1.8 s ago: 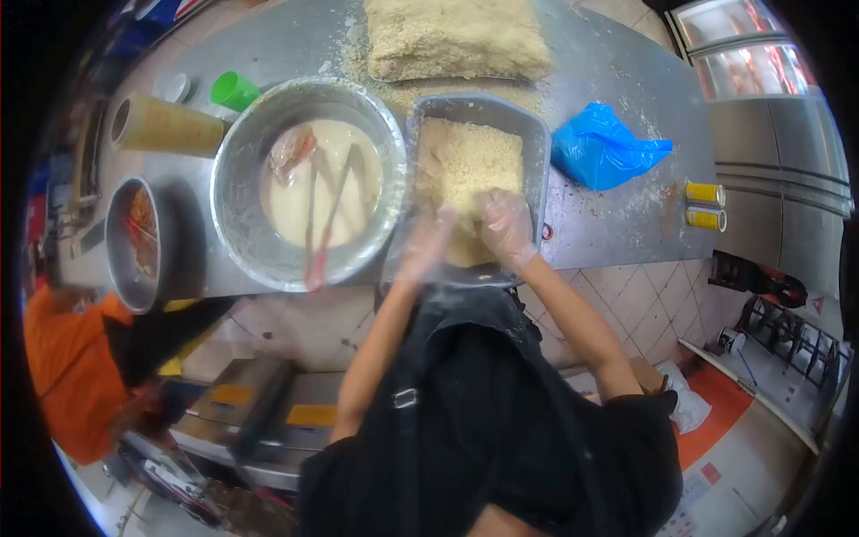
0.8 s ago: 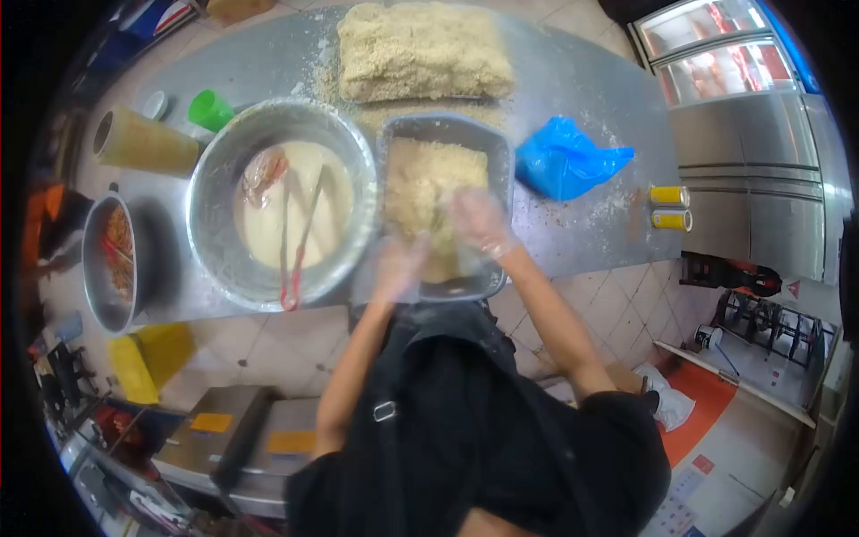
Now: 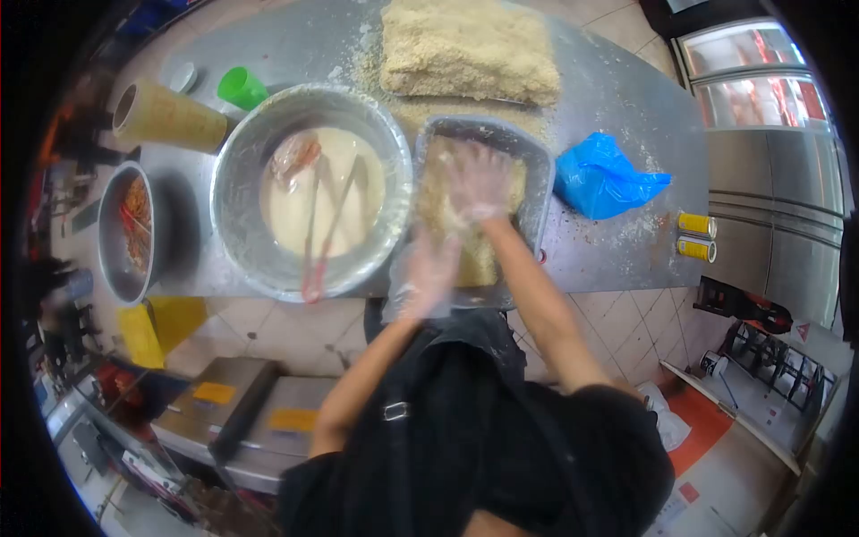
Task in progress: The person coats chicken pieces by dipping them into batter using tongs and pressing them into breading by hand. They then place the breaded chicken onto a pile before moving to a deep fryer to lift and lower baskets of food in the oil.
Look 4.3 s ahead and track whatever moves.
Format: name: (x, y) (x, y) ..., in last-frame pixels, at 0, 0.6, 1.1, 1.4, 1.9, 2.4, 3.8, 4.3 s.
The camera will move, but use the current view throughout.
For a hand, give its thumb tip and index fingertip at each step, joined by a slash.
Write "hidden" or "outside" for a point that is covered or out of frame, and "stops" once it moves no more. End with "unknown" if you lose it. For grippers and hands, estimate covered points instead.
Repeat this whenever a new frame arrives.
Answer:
chicken piece: (472, 185) (471, 178) (475, 179) (493, 186) (468, 221) (480, 207) (533, 52) (515, 37)
left hand: (456, 237)/(422, 222) (472, 248)/(460, 254) (468, 272)/(455, 273) (459, 267)/(447, 264) (468, 244)/(447, 241) (485, 215)/(456, 226) (438, 245)/(426, 242) (439, 251)/(428, 235)
right hand: (454, 156)/(467, 139) (448, 156)/(467, 134) (460, 172)/(473, 141) (484, 204)/(490, 168) (481, 213)/(488, 208) (496, 192)/(501, 185) (531, 64)/(527, 40) (509, 24)/(525, 14)

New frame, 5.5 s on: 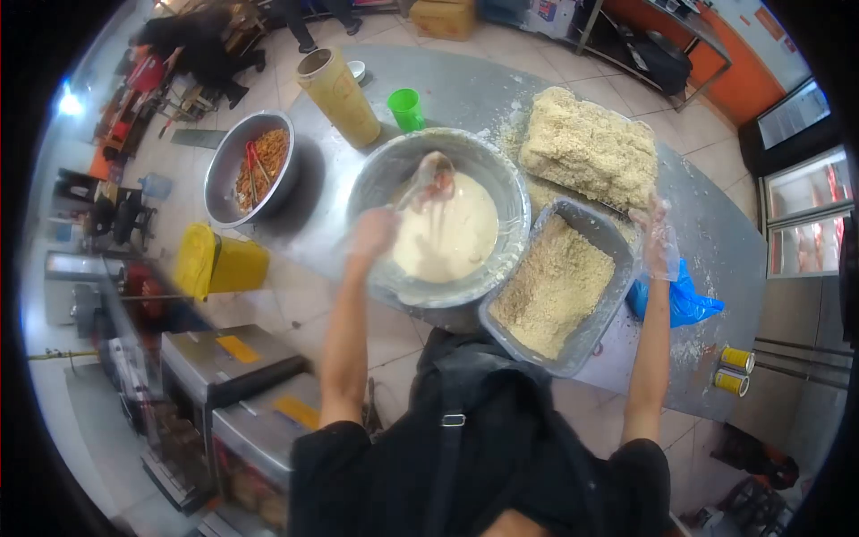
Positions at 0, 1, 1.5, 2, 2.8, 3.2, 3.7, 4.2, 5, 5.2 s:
red-handled metal tongs: (409, 196) (410, 243) (434, 253) (417, 263) (501, 300) (461, 292) (429, 259) stops
chicken piece: (435, 175) (439, 228) (439, 221) (457, 242) (567, 292) (558, 306) (558, 306) (562, 278) (567, 287) (554, 286)
left hand: (394, 216)/(388, 214) (384, 265)/(383, 264) (430, 283)/(424, 276) (383, 283)/(390, 289) (460, 322)/(454, 333) (429, 309)/(429, 302) (454, 274)/(444, 262) (550, 253)/(556, 262) (538, 332)/(534, 325) (536, 327)/(540, 315)
right hand: (665, 206)/(652, 188) (641, 228)/(628, 211) (637, 221)/(616, 209) (640, 239)/(624, 223) (659, 256)/(637, 238) (578, 251)/(584, 248) (584, 245)/(592, 254) (572, 247)/(562, 252) (552, 266)/(559, 263) (543, 261)/(562, 248)

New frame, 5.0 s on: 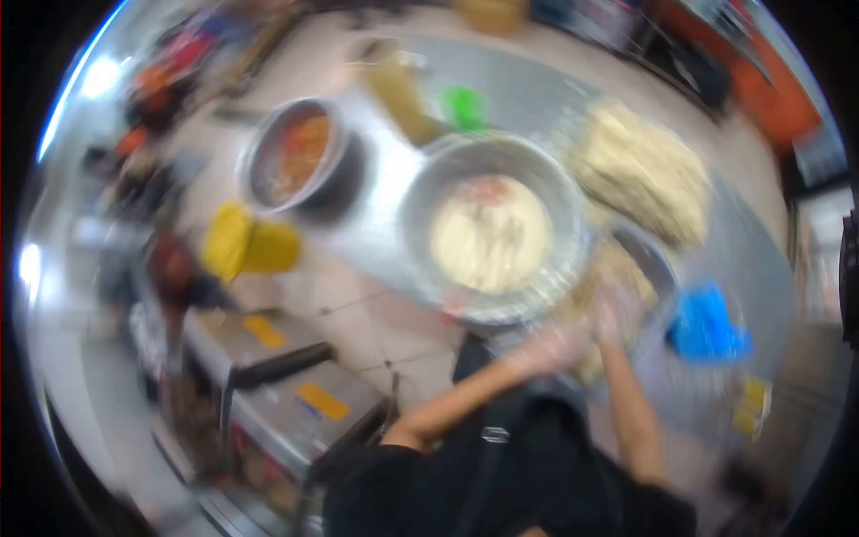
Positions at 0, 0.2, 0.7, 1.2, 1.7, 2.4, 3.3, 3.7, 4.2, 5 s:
red-handled metal tongs: (476, 262) (476, 262) (476, 262) (476, 262) (476, 262) (476, 262) (476, 262) (476, 262) (479, 255) (454, 264)
chicken piece: (611, 309) (599, 306) (592, 331) (583, 341) (586, 352) (588, 328) (668, 251) (680, 153) hidden hidden
left hand: (576, 349)/(572, 341) (579, 347)/(584, 334) (578, 347)/(575, 343) (582, 326)/(570, 316) (596, 336)/(583, 340) (579, 332)/(575, 324) (566, 327)/(558, 307) (569, 320)/(561, 308) (498, 279)/(477, 253) (452, 293)/(427, 277)
right hand: (597, 284)/(604, 282) (589, 278)/(607, 267) (594, 330)/(607, 303) (588, 322)/(600, 316) (588, 343)/(590, 342) (589, 286)/(603, 275) (661, 244)/(663, 231) (680, 150)/(690, 150) (642, 144)/(642, 127) (688, 245)/(701, 224)

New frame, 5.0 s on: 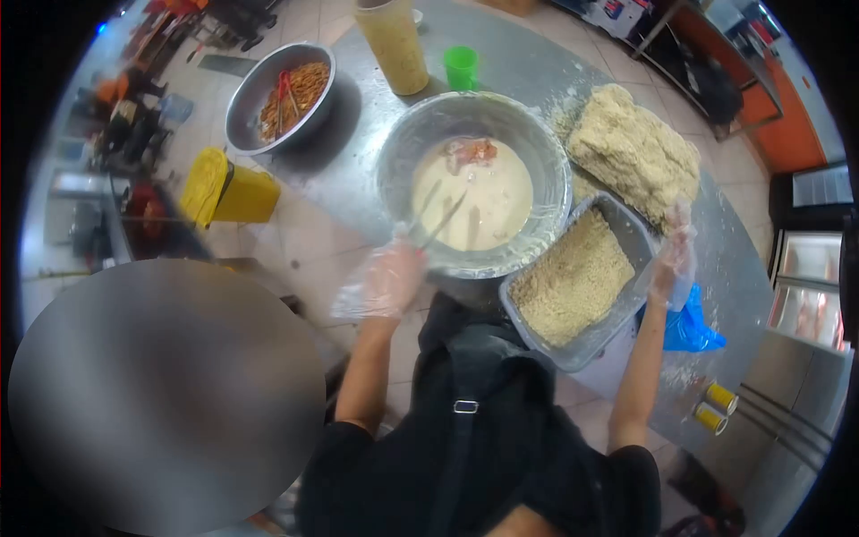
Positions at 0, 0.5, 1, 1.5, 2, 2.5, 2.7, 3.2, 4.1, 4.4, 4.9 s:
red-handled metal tongs: (432, 222) (431, 184) (408, 188) (382, 198) (437, 203) (420, 190) (399, 186) (450, 245) (466, 197) (466, 213) (466, 213)
chicken piece: (459, 156) (464, 161) (442, 174) (436, 179) (468, 187) (460, 191) (450, 179) (509, 242) (567, 289) (567, 288) (585, 284)
left hand: (428, 250)/(404, 231) (412, 208)/(407, 211) (397, 200)/(377, 207) (363, 217)/(360, 224) (428, 227)/(410, 216) (392, 196)/(382, 207) (366, 204)/(356, 206) (398, 259)/(387, 250) (477, 225)/(456, 212) (608, 237)/(581, 239) (599, 287)/(590, 261)
right hand: (676, 238)/(692, 221) (673, 277)/(668, 254) (670, 265)/(655, 244) (669, 275)/(649, 252) (662, 275)/(643, 256) (655, 273)/(639, 252) (659, 281)/(645, 259) (668, 290)/(657, 268) (628, 234)/(616, 239) (617, 230)/(609, 237) (613, 248)/(610, 240)

